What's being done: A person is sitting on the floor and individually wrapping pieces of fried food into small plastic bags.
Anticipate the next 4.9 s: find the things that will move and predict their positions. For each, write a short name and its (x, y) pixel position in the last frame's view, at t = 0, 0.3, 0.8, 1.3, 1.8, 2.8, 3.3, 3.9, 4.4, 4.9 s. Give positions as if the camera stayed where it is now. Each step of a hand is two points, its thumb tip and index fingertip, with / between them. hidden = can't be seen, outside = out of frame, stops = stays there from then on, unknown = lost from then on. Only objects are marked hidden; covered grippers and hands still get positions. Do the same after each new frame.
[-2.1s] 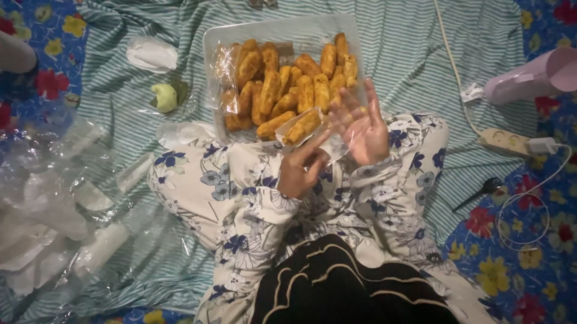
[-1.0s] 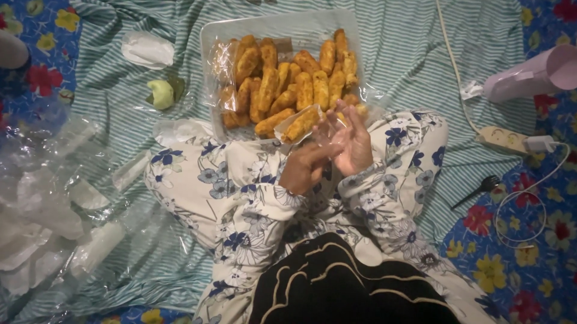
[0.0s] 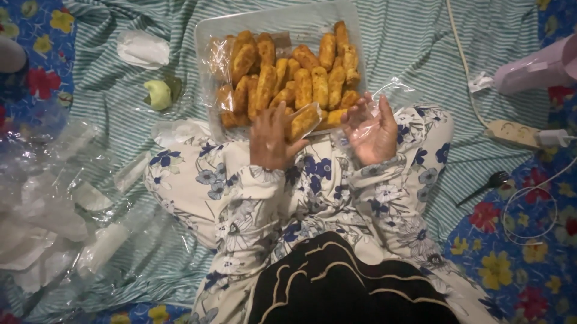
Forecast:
fried roll on white paper liner: (304, 121) (303, 121) (305, 118) (302, 126) (315, 148) (342, 147) (340, 139) (334, 133) (337, 131) (335, 139)
small clear plastic bag: (376, 110) (378, 109) (379, 108) (382, 108) (379, 111) (376, 113) (369, 108) (366, 103) (365, 105) (371, 105)
left hand: (308, 141)/(285, 102) (301, 145)/(287, 105) (296, 134)/(295, 113) (299, 142)/(293, 124) (311, 165)/(308, 144) (334, 165)/(333, 145) (338, 158)/(330, 143) (333, 152)/(323, 135) (334, 151)/(327, 137) (329, 169)/(318, 152)
right hand: (385, 97)/(369, 94) (388, 96)/(371, 93) (391, 97)/(373, 93) (394, 94)/(373, 91) (395, 94)/(371, 90) (388, 107)/(357, 95) (349, 127)/(340, 105) (344, 131)/(321, 113) (374, 109)/(346, 88) (355, 116)/(351, 90)

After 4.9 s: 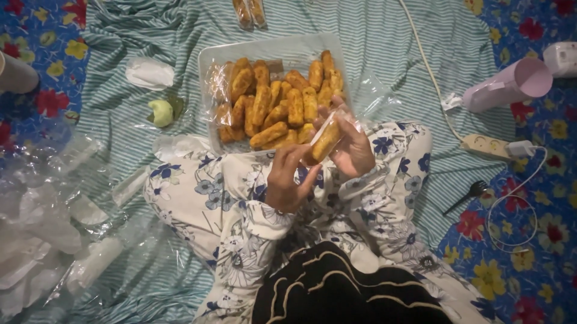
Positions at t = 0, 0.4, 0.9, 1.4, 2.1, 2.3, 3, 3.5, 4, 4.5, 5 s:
fried roll on white paper liner: (325, 139) (330, 132) (334, 124) (329, 123) (324, 112) (321, 112) (328, 120) (322, 117) (323, 117) (337, 114) (319, 140)
small clear plastic bag: (355, 109) (350, 109) (346, 105) (337, 107) (328, 101) (326, 101) (331, 112) (320, 119) (321, 121) (333, 121) (319, 141)
left hand: (320, 163)/(310, 145) (322, 158)/(314, 150) (321, 157)/(316, 145) (316, 149)/(310, 143) (305, 135)/(297, 129) (305, 139)/(301, 136) (313, 153)/(304, 147) (310, 147)/(298, 141) (307, 141)/(298, 137) (322, 151)/(322, 158) (292, 137)/(286, 123)
right hand: (342, 118)/(338, 97) (329, 127)/(326, 104) (336, 117)/(328, 101) (320, 125)/(312, 111) (304, 140)/(304, 114) (297, 142)/(294, 119) (330, 108)/(323, 99) (311, 126)/(305, 117) (305, 135)/(308, 113) (326, 125)/(325, 114) (324, 161)/(315, 148)

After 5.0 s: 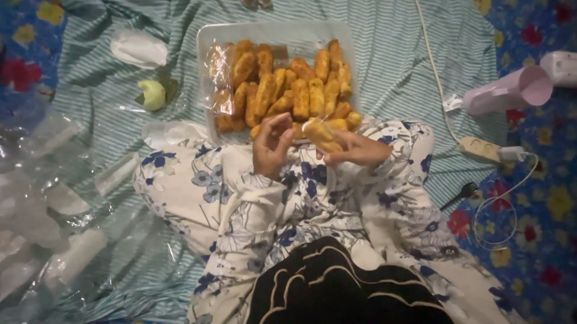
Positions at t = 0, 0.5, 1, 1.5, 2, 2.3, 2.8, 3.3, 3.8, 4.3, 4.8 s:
fried roll on white paper liner: (322, 137) (315, 146) (319, 143) (317, 147) (313, 148) (314, 147) (318, 148) (311, 148) (304, 146) (307, 147) (308, 149)
small clear plastic bag: (322, 138) (315, 147) (319, 145) (318, 148) (315, 149) (316, 148) (320, 149) (318, 151) (312, 151) stops
left hand: (294, 132)/(289, 116) (310, 142)/(309, 134) (306, 140)/(307, 138) (301, 135)/(300, 138) (295, 134)/(290, 141) (294, 136)/(287, 140) (295, 138)/(299, 130) (308, 158)/(307, 138) (301, 147)/(297, 141) (304, 151)/(301, 139) (301, 142)/(296, 127)
right hand: (327, 160)/(317, 144) (330, 165)/(316, 149) (330, 152)/(326, 137) (333, 147)/(337, 150) (326, 151)/(336, 156) (328, 148)/(341, 153) (332, 142)/(345, 150) (330, 142)/(337, 148) (326, 153)/(347, 170) (320, 154)/(317, 120) (305, 171)/(298, 150)

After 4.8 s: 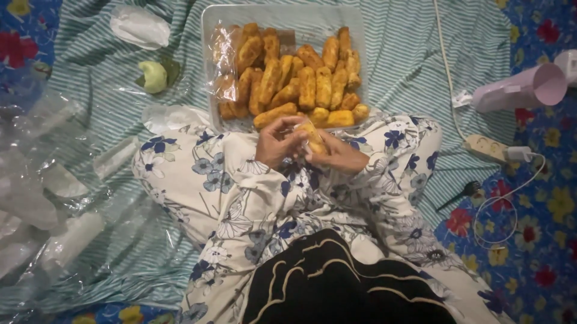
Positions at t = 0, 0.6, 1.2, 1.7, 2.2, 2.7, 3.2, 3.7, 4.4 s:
fried roll on white paper liner: (312, 140) (348, 112) (374, 118) (385, 124) (429, 166) (441, 203) (406, 194) (356, 84) (329, 46)
small clear plastic bag: (313, 144) (344, 128) (369, 128) (379, 134) (419, 177) (430, 213) (399, 204) (351, 93) (325, 54)
left hand: (305, 133)/(300, 117) (306, 128)/(293, 106) (293, 129)/(288, 131) (287, 117)/(285, 122) (276, 111)/(268, 101) (278, 109)/(272, 100) (281, 105)/(282, 113) (282, 94)/(277, 84) (311, 82)/(306, 56)
right hand: (307, 162)/(301, 141) (357, 110)/(339, 108) (385, 118)/(368, 104) (398, 129)/(381, 111) (442, 177)/(423, 146) (453, 216)/(433, 174) (423, 207)/(391, 168) (386, 78)/(351, 69) (362, 33)/(327, 30)

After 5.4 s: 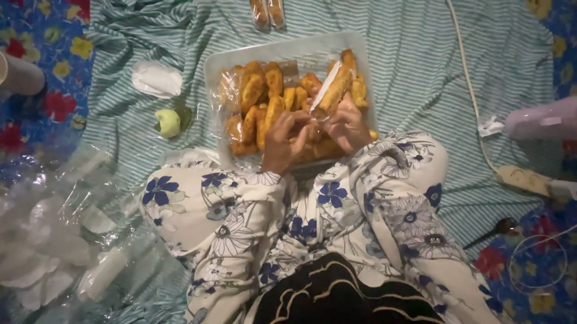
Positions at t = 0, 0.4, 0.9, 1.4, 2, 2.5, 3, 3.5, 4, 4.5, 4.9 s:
left hand: (309, 126)/(311, 119) (308, 126)/(309, 122) (301, 125)/(297, 132) (303, 124)/(303, 114) (314, 127)/(311, 107) (319, 130)/(312, 116) (309, 127)/(305, 123) (307, 138)/(310, 122) (302, 129)/(302, 131) (307, 130)/(307, 120) (310, 129)/(308, 120)
right hand: (330, 120)/(331, 78) (324, 122)/(330, 89) (324, 116)/(333, 80) (324, 121)/(332, 89) (319, 124)/(326, 95) (318, 121)/(327, 92) (324, 118)/(335, 87) (325, 117)/(333, 91) (324, 122)/(331, 93) (319, 127)/(325, 97) (320, 124)/(327, 95)

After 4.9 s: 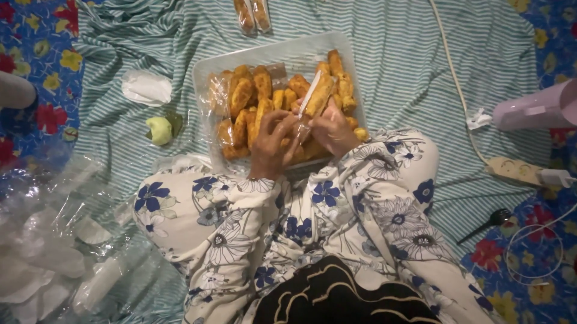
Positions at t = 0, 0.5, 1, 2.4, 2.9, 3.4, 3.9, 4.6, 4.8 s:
fried roll on white paper liner: (317, 95) (317, 96) (316, 96) (328, 92) (328, 93) (317, 100) (313, 105) (306, 115) (304, 117)
small clear plastic bag: (313, 103) (313, 103) (313, 103) (321, 103) (322, 103) (313, 106) (311, 109) (305, 117) (303, 119)
left hand: (300, 130)/(297, 121) (301, 129)/(303, 123) (303, 134)/(302, 126) (297, 127)/(294, 130) (291, 124)/(286, 112) (301, 133)/(296, 124) (295, 132)/(295, 131) (296, 125)/(294, 131) (294, 126)/(289, 129)
right hand: (310, 125)/(315, 96) (309, 125)/(318, 98) (308, 124)/(317, 99) (312, 115)/(324, 94) (312, 115)/(324, 93) (305, 122)/(312, 95) (319, 99)/(306, 91) (307, 113)/(299, 113) (299, 114)/(299, 108)

